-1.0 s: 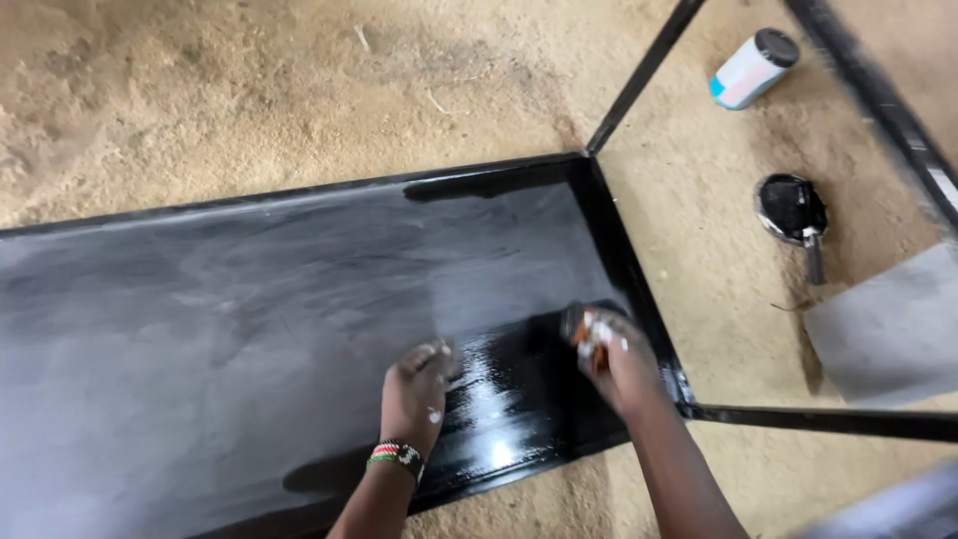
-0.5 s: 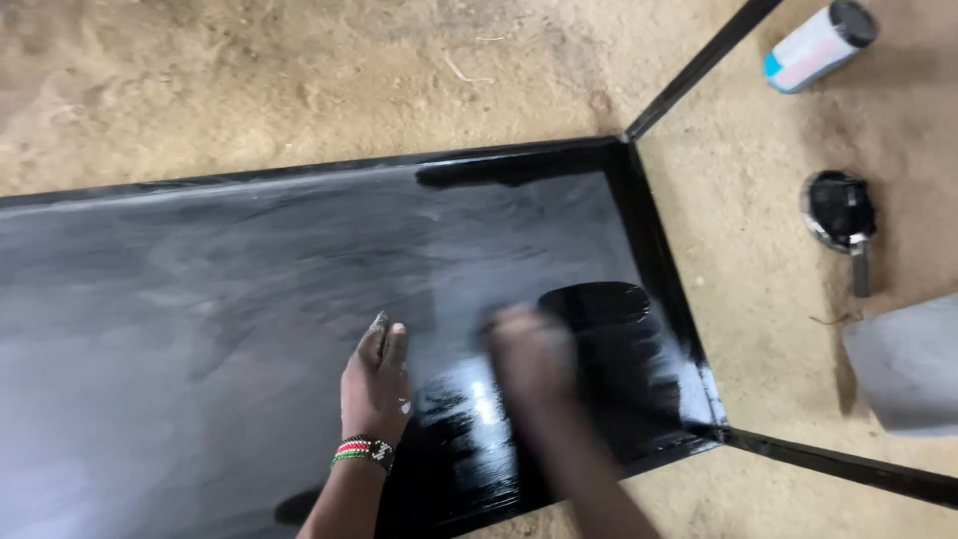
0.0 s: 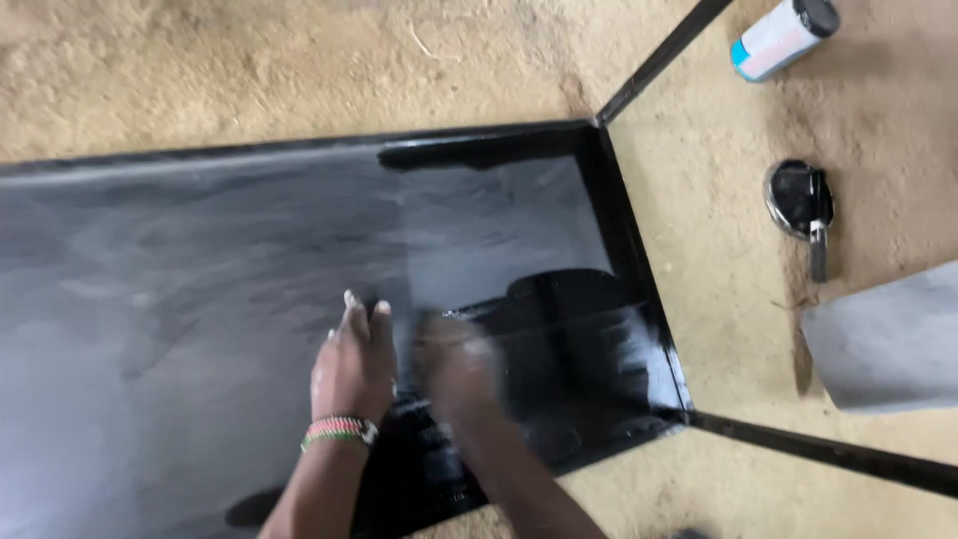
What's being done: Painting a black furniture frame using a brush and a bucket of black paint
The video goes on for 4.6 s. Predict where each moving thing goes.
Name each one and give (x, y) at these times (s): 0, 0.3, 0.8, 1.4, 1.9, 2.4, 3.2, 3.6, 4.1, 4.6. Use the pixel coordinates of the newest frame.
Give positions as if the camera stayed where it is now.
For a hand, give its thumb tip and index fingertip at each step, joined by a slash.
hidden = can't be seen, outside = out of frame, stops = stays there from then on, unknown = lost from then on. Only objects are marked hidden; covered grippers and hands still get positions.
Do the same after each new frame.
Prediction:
orange paint pad with black tip: (431, 335) (650, 289) (632, 280) (498, 270) (467, 253) (443, 267) (521, 484) outside outside outside
left hand: (382, 327)/(363, 301) (387, 326)/(382, 316) (382, 353)/(395, 310) (400, 311)/(364, 304) (391, 335)/(384, 312) (374, 366)/(382, 319) (386, 469)/(395, 447) outside outside outside
right hand: (511, 314)/(512, 328) (653, 276)/(650, 274) (632, 267)/(633, 261) (506, 267)/(510, 260) (487, 245)/(488, 237) (456, 265)/(464, 264) (545, 489)/(552, 484) outside outside outside

